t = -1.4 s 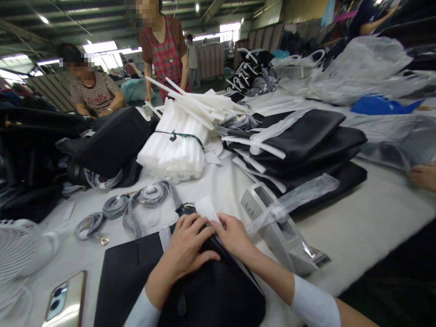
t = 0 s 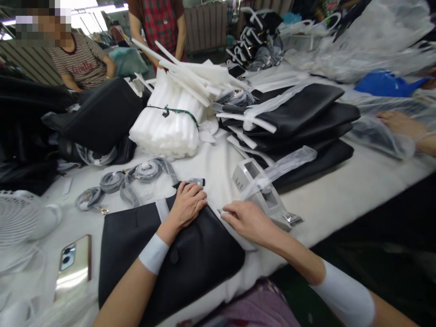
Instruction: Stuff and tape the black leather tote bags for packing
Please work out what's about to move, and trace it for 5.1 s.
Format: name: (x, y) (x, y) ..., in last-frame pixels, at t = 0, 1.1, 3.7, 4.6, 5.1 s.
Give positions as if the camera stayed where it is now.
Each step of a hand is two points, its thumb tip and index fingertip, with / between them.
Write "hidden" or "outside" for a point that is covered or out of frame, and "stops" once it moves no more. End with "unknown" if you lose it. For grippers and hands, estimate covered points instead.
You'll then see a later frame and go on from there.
black leather tote bag: (168, 256) (162, 249) (170, 231) (186, 232) (186, 221)
white foam sheet: (228, 224) (226, 241) hidden hidden (212, 190)
left hand: (205, 198)/(207, 197) (218, 216)/(206, 227) (84, 305)/(91, 287) (154, 254)/(140, 235) (158, 253)/(142, 236)
right hand: (221, 213)/(225, 223) (238, 247)/(231, 250) (191, 220)/(189, 205) (202, 215)/(204, 195) (203, 143)/(208, 140)

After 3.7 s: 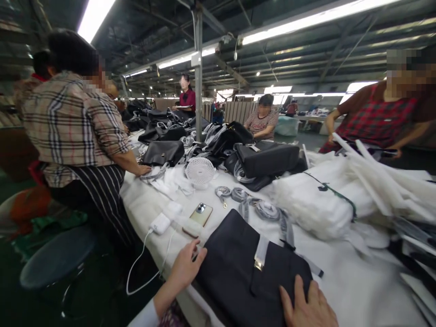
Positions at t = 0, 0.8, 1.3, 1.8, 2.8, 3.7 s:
black leather tote bag: (253, 274) (264, 296) (270, 287) (270, 287) (278, 290) (281, 284)
white foam sheet: hidden hidden hidden (357, 236) (220, 221) (216, 212)
left hand: (203, 246)/(201, 240) (240, 273)/(244, 250) (239, 276)/(243, 251) (237, 274)/(242, 251) (223, 247)/(227, 246) (217, 230)/(213, 235)
right hand: (285, 295)/(288, 280) (301, 309)/(316, 295) (356, 251)/(363, 254) (349, 227)/(353, 231) (220, 265)/(216, 256) (223, 244)/(224, 251)

